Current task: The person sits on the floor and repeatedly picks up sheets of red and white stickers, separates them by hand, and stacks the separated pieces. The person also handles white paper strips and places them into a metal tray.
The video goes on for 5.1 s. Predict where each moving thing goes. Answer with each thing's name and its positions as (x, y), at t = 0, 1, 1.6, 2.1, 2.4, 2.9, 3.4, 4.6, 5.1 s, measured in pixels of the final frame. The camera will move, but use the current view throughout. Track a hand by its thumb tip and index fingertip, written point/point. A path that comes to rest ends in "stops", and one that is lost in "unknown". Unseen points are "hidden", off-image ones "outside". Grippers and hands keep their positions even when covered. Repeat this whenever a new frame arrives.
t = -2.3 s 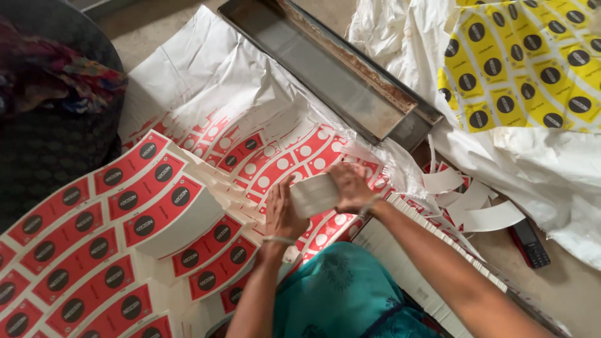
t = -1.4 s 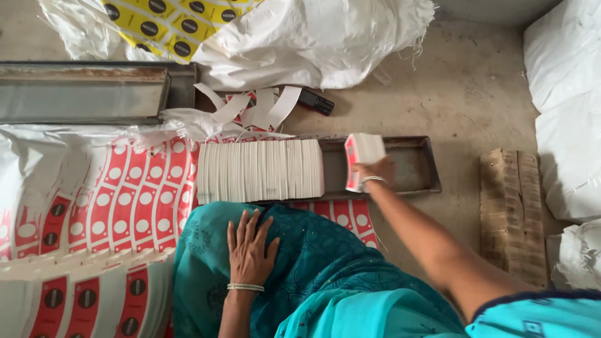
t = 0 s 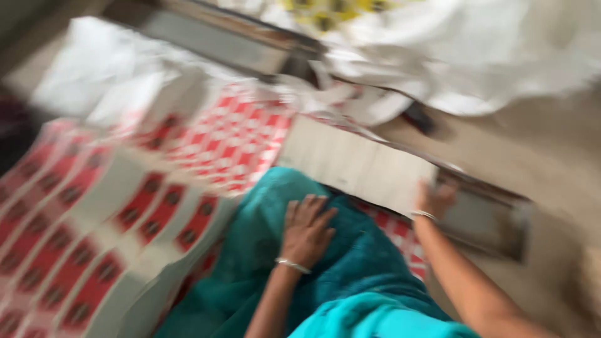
bundle of red and white labels: hidden (61, 175) (61, 175) (67, 180) (57, 184) (13, 178) (223, 152) (153, 160) (153, 160)
bundle of red and white labels: hidden hidden hidden hidden hidden hidden (87, 194) (66, 186) (209, 140)
left hand: (331, 231)/(333, 210) (15, 183)/(25, 171) (71, 159)/(78, 137) (83, 144)/(83, 126) (86, 138)/(88, 132) (73, 143)/(59, 114) (72, 219)/(29, 188) (60, 199)/(64, 172) (50, 194)/(50, 173)
right hand: (420, 177)/(453, 177) (91, 158)/(107, 129) (87, 161)/(90, 125) (85, 172)/(100, 140) (81, 179)/(88, 140) (32, 158)/(33, 139) (228, 138)/(238, 128) (65, 201)/(60, 197) (216, 131)/(225, 128)

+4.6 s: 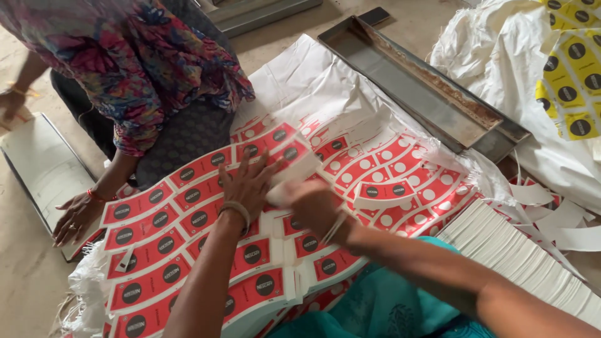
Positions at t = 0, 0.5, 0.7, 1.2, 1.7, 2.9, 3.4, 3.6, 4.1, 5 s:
bundle of red and white labels: (385, 192) (385, 192) (385, 192) (385, 192) (385, 192) (378, 185) (371, 193) (377, 197) (413, 163) (386, 184)
bundle of red and white labels: (293, 178) (391, 180) (373, 190) hidden hidden hidden hidden hidden hidden hidden
left hand: (266, 182)/(280, 160) (260, 174)/(267, 156) (261, 173)/(269, 156) (249, 157)/(250, 142) (258, 138)/(251, 134) (383, 192)/(378, 190) (383, 201)/(368, 216) (387, 204)/(364, 217) (397, 190)/(384, 167) (374, 193)/(350, 191)
right hand: (285, 191)/(283, 185) (403, 176)/(407, 175) (383, 190)/(388, 192) (310, 144)/(312, 144) (277, 152)/(292, 139) (391, 193)/(400, 183) (368, 196)/(372, 192) (377, 205)/(376, 204) (417, 186)/(452, 144) (399, 200)/(384, 177)

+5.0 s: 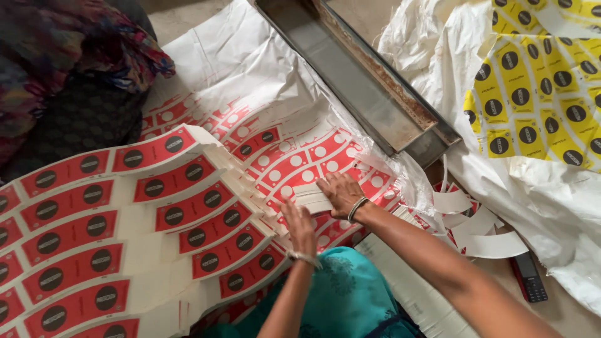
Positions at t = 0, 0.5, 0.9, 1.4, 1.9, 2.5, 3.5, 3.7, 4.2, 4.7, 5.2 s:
bundle of red and white labels: (315, 197) (323, 194) (340, 190) (336, 191) (329, 195) (326, 203) outside outside outside outside outside
left hand: (302, 205)/(282, 196) (339, 220)/(298, 175) (321, 214)/(318, 171) (327, 217)/(318, 172) (322, 207)/(323, 163) (322, 250)/(304, 190) outside/(407, 300) outside/(404, 303) outside/(403, 309) outside/(399, 312) outside/(396, 310)
right hand: (333, 209)/(321, 183) (341, 206)/(326, 174) (351, 174)/(373, 146) (335, 213)/(355, 167) (322, 215)/(329, 181) (346, 219)/(346, 184) outside outside outside outside outside

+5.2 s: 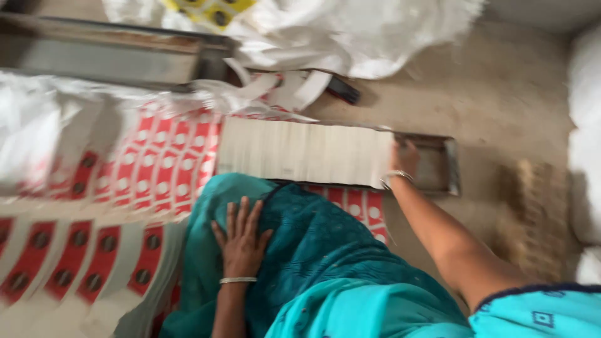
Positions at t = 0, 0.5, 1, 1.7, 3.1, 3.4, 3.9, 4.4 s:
large stack of red label sheets: (66, 277) (66, 277) (63, 322) (77, 316) (34, 336) (22, 337) outside outside
left hand: (271, 232)/(259, 202) outside outside outside outside/(117, 318) (129, 306)/(94, 289) (76, 320)/(92, 301) (144, 284)/(159, 269)
right hand: (393, 140)/(410, 139) (322, 135)/(327, 130) (13, 187)/(28, 178) outside (182, 199)/(187, 197) (188, 190)/(198, 183) (167, 187)/(173, 194) (162, 221)/(171, 210)

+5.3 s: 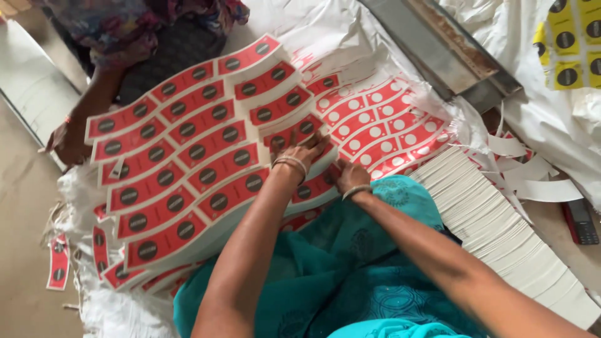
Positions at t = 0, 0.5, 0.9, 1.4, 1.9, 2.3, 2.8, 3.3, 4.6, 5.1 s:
bundle of red and white labels: hidden hidden (306, 160) (302, 156) (395, 115) (371, 135) (371, 129) (372, 124) stops
left hand: (303, 160)/(329, 137) (298, 168)/(319, 143) (283, 144)/(305, 128) (267, 152)/(309, 128) (266, 144)/(303, 132) (272, 128)/(292, 114) (265, 120)/(277, 102) (273, 125)/(288, 100) (338, 174)/(340, 170) unknown
right hand: (328, 175)/(340, 160) (340, 156)/(349, 142) (315, 149)/(323, 145) (297, 157)/(307, 147) (406, 114)/(407, 117) (366, 117)/(382, 112) (299, 118)/(300, 122) (297, 132)/(306, 124) (348, 124)/(349, 127) unknown

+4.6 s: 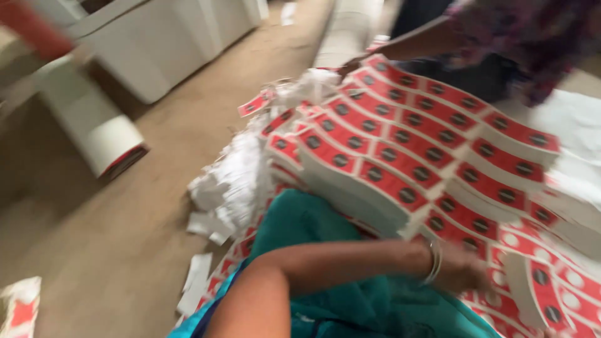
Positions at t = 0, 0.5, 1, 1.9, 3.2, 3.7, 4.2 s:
large stack of red label sheets: (418, 150) (418, 150) (418, 150) (439, 157) (494, 146) stops
bundle of red and white labels: hidden hidden hidden (518, 191) (518, 191) (519, 189) (559, 301)

